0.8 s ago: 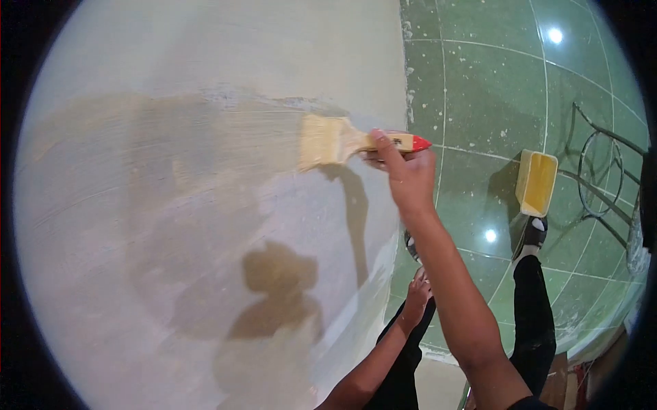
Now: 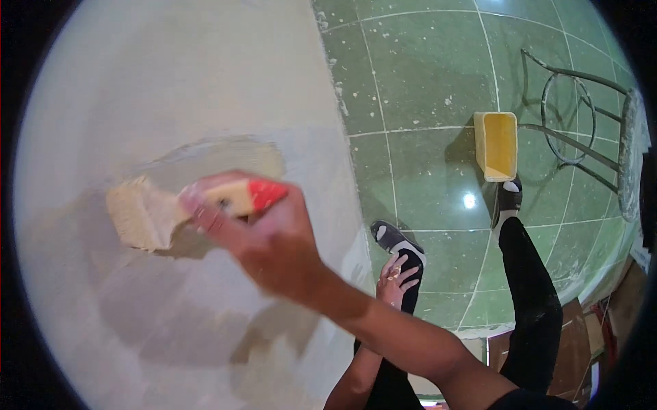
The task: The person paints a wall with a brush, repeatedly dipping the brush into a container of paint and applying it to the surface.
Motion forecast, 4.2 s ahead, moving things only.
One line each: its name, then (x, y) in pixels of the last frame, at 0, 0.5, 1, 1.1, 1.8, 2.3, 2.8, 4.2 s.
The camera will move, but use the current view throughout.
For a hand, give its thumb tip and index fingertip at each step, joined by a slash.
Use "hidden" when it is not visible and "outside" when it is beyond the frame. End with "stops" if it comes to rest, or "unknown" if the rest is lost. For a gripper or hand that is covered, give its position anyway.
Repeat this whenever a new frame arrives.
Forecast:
wooden paintbrush with red tip: (185, 207) (346, 138) (287, 166) (284, 164) (362, 133) (327, 156) (345, 131) (257, 137)
left hand: (396, 268)/(396, 255) (378, 242)/(379, 232) (379, 246)/(381, 235) (376, 242)/(378, 233) (379, 236)/(379, 227) (374, 242)/(375, 232) (373, 238)/(373, 229) (365, 243)/(365, 234)
right hand: (195, 202)/(200, 194) (348, 133)/(349, 136) (286, 165)/(286, 161) (288, 162)/(284, 162) (364, 129)/(369, 135) (331, 155)/(332, 152) (353, 125)/(352, 131) (274, 120)/(269, 129)

